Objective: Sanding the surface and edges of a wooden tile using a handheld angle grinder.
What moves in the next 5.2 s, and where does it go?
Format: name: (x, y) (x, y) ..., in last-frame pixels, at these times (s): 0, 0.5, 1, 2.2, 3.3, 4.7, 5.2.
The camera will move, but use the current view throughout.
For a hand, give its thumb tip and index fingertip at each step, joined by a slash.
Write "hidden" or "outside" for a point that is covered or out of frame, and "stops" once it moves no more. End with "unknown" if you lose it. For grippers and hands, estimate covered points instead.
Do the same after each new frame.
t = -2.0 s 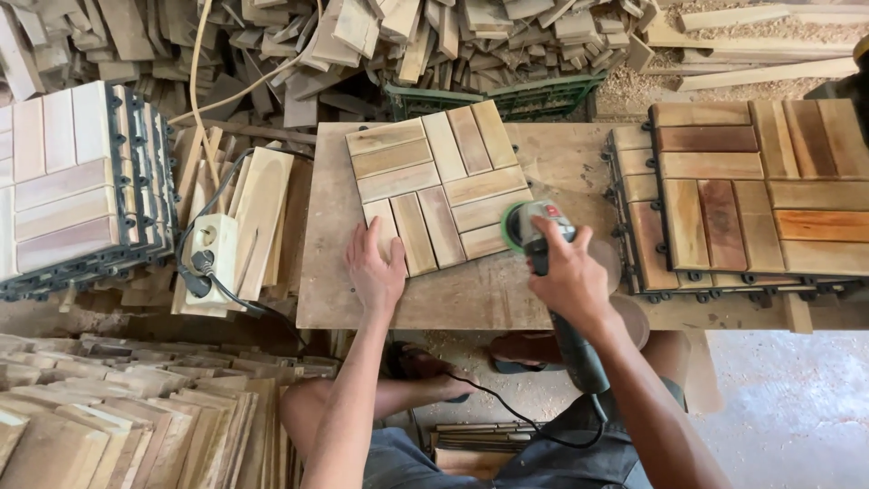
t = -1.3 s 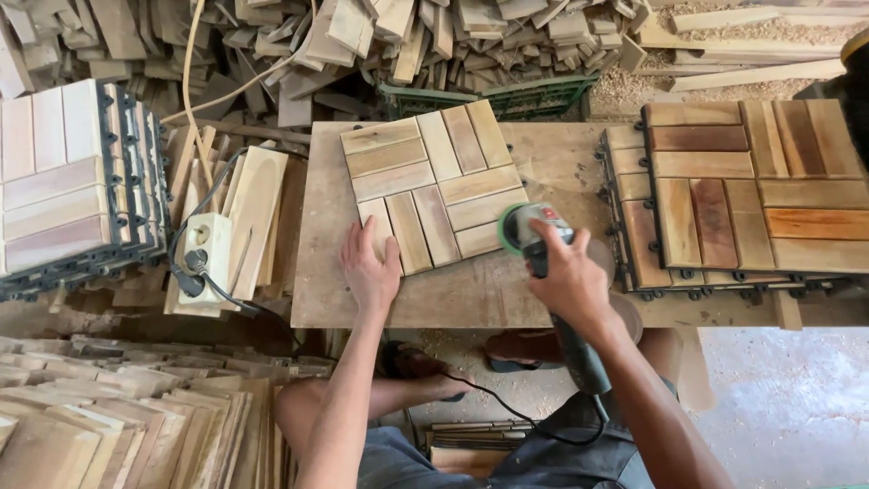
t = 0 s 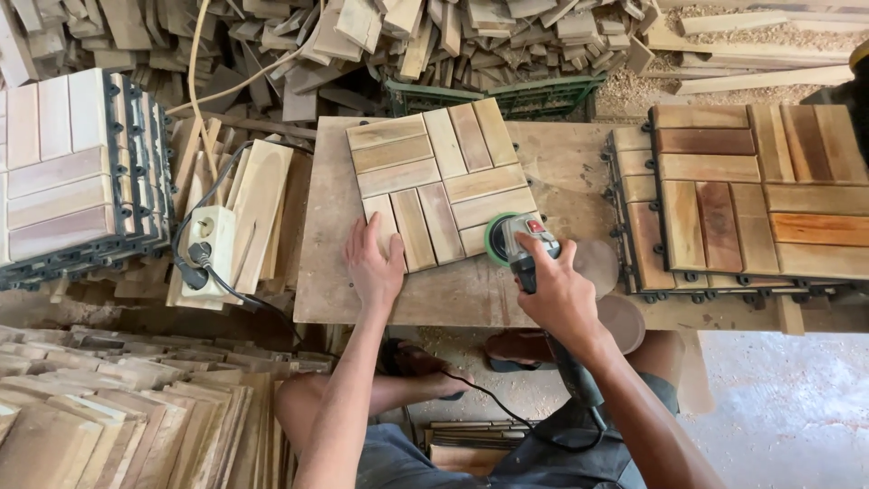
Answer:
angle grinder with green pad: (546, 296) (541, 298) (569, 288) (571, 265) (544, 254) (541, 239) (507, 241)
right hand: (520, 289)/(522, 238) (521, 296)/(521, 240) (547, 279)/(556, 223) (550, 258)/(559, 202) (521, 249)/(525, 196) (519, 229)/(524, 183) (483, 234)/(481, 186)

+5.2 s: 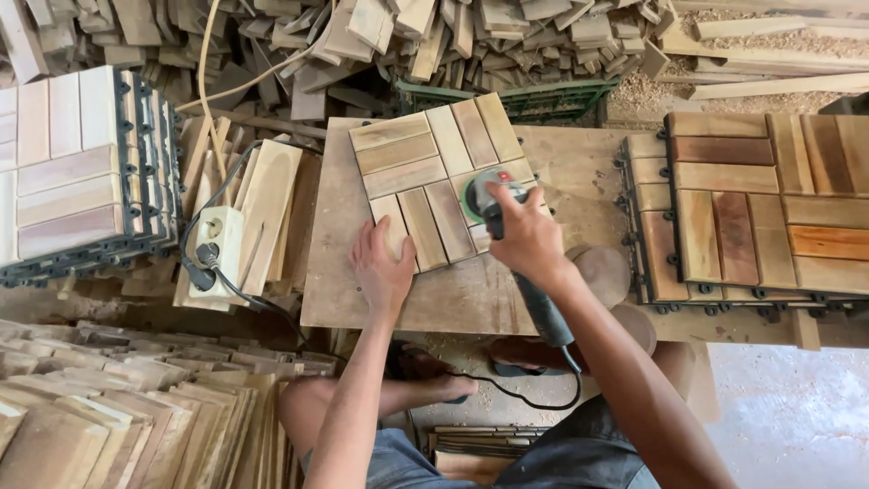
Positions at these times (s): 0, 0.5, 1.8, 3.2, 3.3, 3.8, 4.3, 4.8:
angle grinder with green pad: (517, 247) (551, 224) (499, 223) (519, 267) (513, 268) (569, 255) (539, 273) (539, 282)
right hand: (492, 239)/(491, 191) (528, 215)/(535, 164) (475, 214)/(472, 168) (499, 266)/(492, 213) (492, 266)/(484, 213) (543, 240)/(551, 192) (510, 263)/(512, 216) (510, 275)/(513, 222)

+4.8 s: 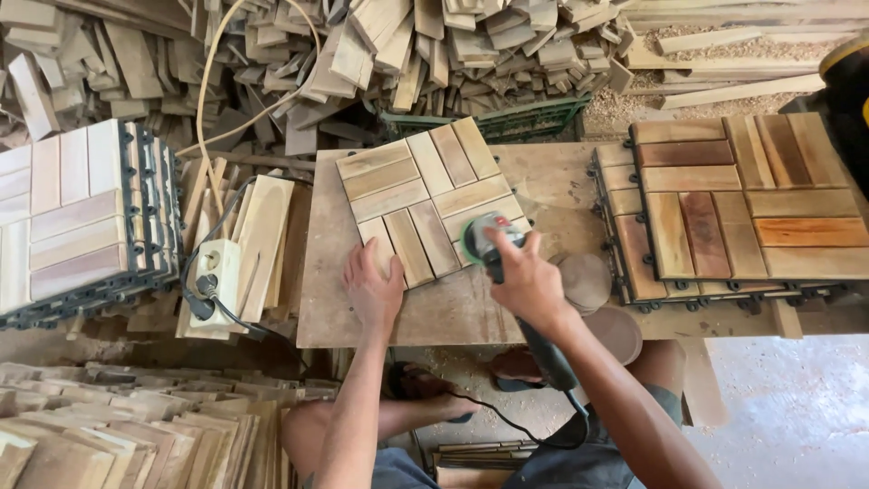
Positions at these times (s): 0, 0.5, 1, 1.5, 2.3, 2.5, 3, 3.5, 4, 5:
pale slatted wooden tile: (433, 200) (433, 200) (435, 199) (434, 203) (430, 199) (429, 202) (433, 203) (455, 233) (452, 227) (406, 223)
angle grinder with green pad: (521, 289) (557, 286) (518, 298) (575, 272) (532, 240) (490, 242) (537, 245) (552, 282) (580, 249) (518, 311)
left hand: (398, 260)/(376, 241) (400, 260)/(376, 241) (400, 261)/(377, 242) (396, 265)/(367, 238) (385, 229)/(358, 207) (376, 218)/(348, 193) (382, 210)/(364, 179) (401, 221)/(402, 186) (550, 304)/(519, 253) (393, 307)/(354, 263)
right hand: (494, 285)/(492, 234) (530, 273)/(535, 222) (496, 299)/(486, 245) (551, 263)/(550, 211) (512, 235)/(503, 189) (474, 252)/(444, 201) (510, 239)/(500, 195) (531, 285)/(524, 238) (557, 241)/(556, 188) (500, 305)/(477, 255)

